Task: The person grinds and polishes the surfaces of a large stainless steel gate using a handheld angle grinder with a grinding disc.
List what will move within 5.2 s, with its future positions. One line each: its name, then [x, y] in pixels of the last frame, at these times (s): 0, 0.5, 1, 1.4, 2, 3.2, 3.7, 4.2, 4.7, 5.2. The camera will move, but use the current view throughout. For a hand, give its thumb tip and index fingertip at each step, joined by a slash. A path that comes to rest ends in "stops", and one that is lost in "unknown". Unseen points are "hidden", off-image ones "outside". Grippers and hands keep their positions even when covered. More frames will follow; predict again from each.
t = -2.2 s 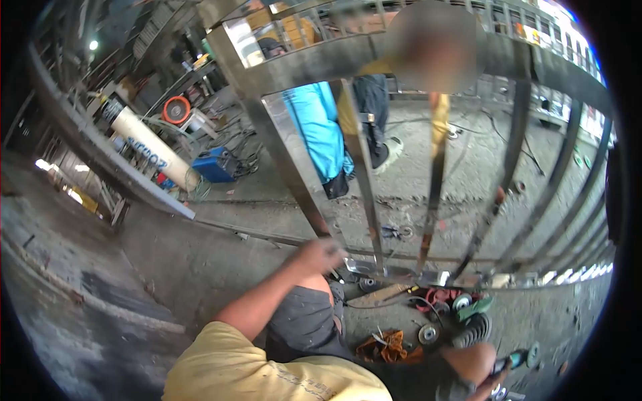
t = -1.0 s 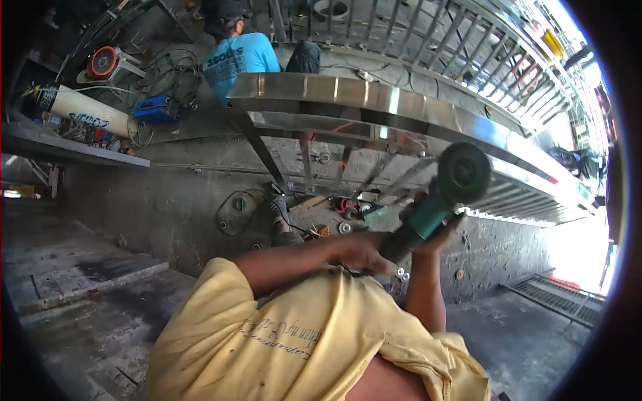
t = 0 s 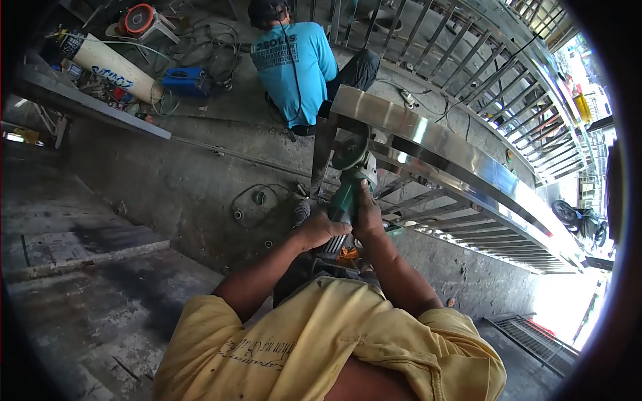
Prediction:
green angle grinder: [346, 196] [345, 190] [449, 230] [455, 219] [489, 237] [368, 178] [413, 226] [407, 225] [372, 200] [349, 182]
left hand: [349, 229]/[350, 221] [347, 221]/[348, 217] [456, 247]/[451, 244] [465, 210]/[469, 221] [503, 223]/[504, 250] [363, 155]/[387, 186] [418, 242]/[417, 239] [410, 257]/[406, 237] [376, 223]/[372, 224] [354, 199]/[356, 205]
right hand: [365, 181]/[348, 181] [362, 170]/[351, 176] [453, 213]/[458, 204] [448, 204]/[473, 189] [484, 222]/[501, 215] [357, 168]/[398, 153] [416, 215]/[421, 210] [429, 223]/[402, 210] [395, 182]/[371, 181] [369, 151]/[349, 157]

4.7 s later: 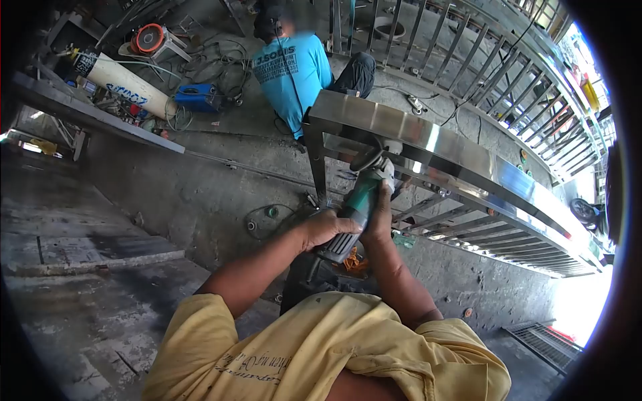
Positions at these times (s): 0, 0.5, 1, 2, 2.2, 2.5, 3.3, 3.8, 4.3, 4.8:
green angle grinder: [359, 203] [335, 185] [337, 187] [424, 218] [463, 246] [506, 260] [490, 252] [524, 244] [550, 254] [506, 236]
left hand: [360, 226]/[360, 227] [338, 201]/[343, 208] [340, 201]/[344, 207] [419, 248]/[417, 251] [459, 265]/[454, 268] [503, 271]/[497, 277] [475, 287]/[461, 282] [498, 197]/[504, 155] [504, 201]/[501, 152] [502, 193]/[503, 150]
right hand: [384, 183]/[361, 184] [354, 153]/[337, 161] [357, 151]/[340, 159] [445, 203]/[423, 204] [484, 226]/[465, 227] [525, 247]/[512, 246] [494, 238]/[505, 229] [518, 239]/[543, 217] [548, 242]/[560, 242] [501, 228]/[527, 207]

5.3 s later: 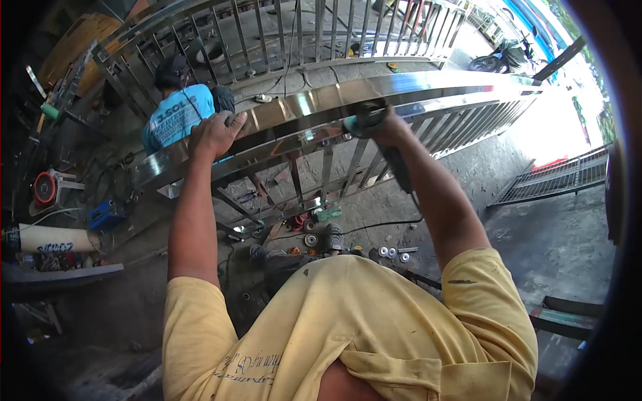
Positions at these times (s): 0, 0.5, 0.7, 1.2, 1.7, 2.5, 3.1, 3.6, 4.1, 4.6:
green angle grinder: [383, 138] [348, 151] [411, 142] [403, 201] [422, 121] [291, 85] [250, 90] [142, 133] [132, 142] [127, 148]
left hand: [244, 115]/[228, 117] [240, 114]/[230, 118] [242, 117]/[230, 115] [330, 113]/[303, 87] [439, 148]/[421, 142] [269, 76]/[317, 66] [230, 81]/[273, 60] [121, 137]/[152, 100] [112, 144]/[142, 108] [113, 153]/[138, 113]
right hand: [356, 136]/[379, 103] [328, 156]/[356, 125] [396, 132]/[418, 119] [401, 189]/[402, 182] [415, 116]/[421, 88] [288, 80]/[272, 53] [243, 87]/[235, 60] [143, 134]/[130, 119] [136, 142]/[122, 126] [129, 143]/[116, 133]

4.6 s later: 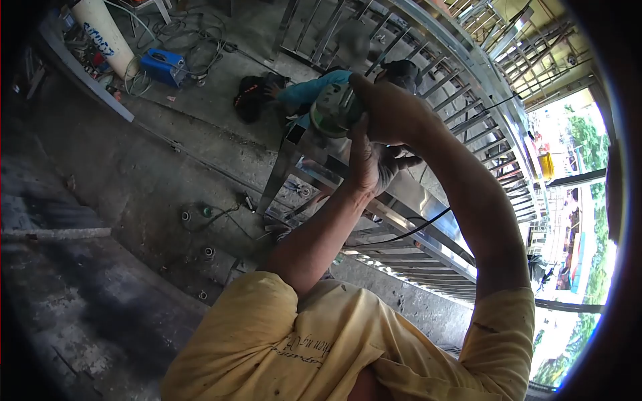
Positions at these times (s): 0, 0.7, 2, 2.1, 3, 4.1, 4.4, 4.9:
green angle grinder: [363, 120] [383, 145] [441, 219] [437, 215] [451, 237] [495, 249] [476, 226] [421, 174]
left hand: [361, 112]/[407, 115] [385, 140]/[417, 153] [447, 214]/[455, 227] [441, 211]/[448, 223] [462, 231]/[467, 242] [501, 246]/[506, 254] [484, 226]/[497, 230] [428, 171]/[455, 177]
right hand: [372, 121]/[360, 85] [385, 152]/[383, 109] [423, 223]/[444, 187] [421, 220]/[440, 182] [446, 242]/[460, 206] [498, 251]/[505, 226] [477, 229]/[482, 196] [424, 176]/[420, 133]

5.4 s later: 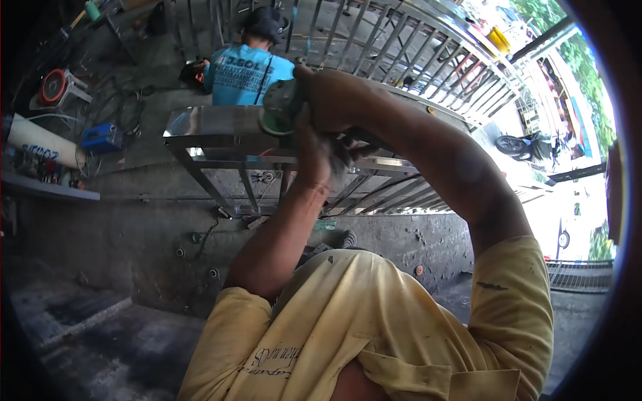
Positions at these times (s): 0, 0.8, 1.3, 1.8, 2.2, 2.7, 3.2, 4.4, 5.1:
green angle grinder: [306, 115] [453, 194] [302, 251] [205, 211] [169, 173] [220, 168] [312, 161] [371, 160] [453, 177]
left hand: [301, 103]/[352, 104] [470, 218]/[450, 178] [338, 275]/[284, 266] [232, 259]/[176, 199] [185, 213]/[149, 155] [232, 216]/[200, 148] [331, 205]/[289, 135] [397, 195]/[370, 159] [464, 207]/[447, 155]
right hand: [317, 110]/[302, 73] [461, 186]/[464, 154] [309, 276]/[287, 266] [195, 240]/[196, 207] [153, 186]/[164, 178] [204, 184]/[208, 170] [305, 174]/[288, 160] [364, 171]/[342, 161] [454, 183]/[437, 175]

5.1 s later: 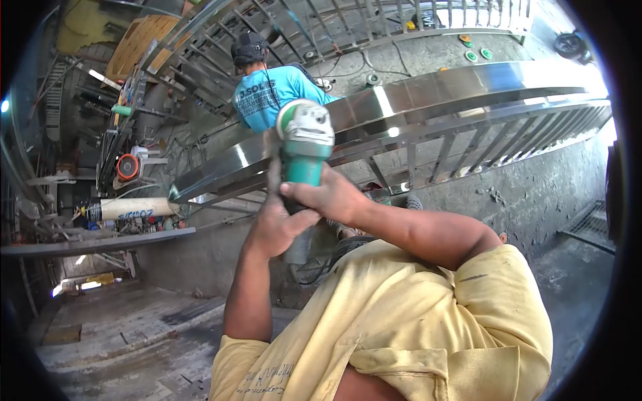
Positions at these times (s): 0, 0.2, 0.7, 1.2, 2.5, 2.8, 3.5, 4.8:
green angle grinder: [302, 173] [358, 157] [286, 184] [424, 137] [552, 102] [556, 101] [560, 97] hidden
left hand: [316, 214]/[280, 152] [367, 201]/[335, 130] [306, 221]/[265, 171] [429, 178]/[398, 106] [565, 142]/[540, 81] [571, 143]/[540, 82] [571, 135]/[552, 80] [597, 169]/[606, 142]
right hand: [287, 186]/[292, 176] [337, 169]/[335, 159] [271, 204]/[281, 183] [410, 135]/[398, 133] [559, 109]/[536, 94] [569, 111]/[542, 96] [567, 107]/[545, 94] unknown

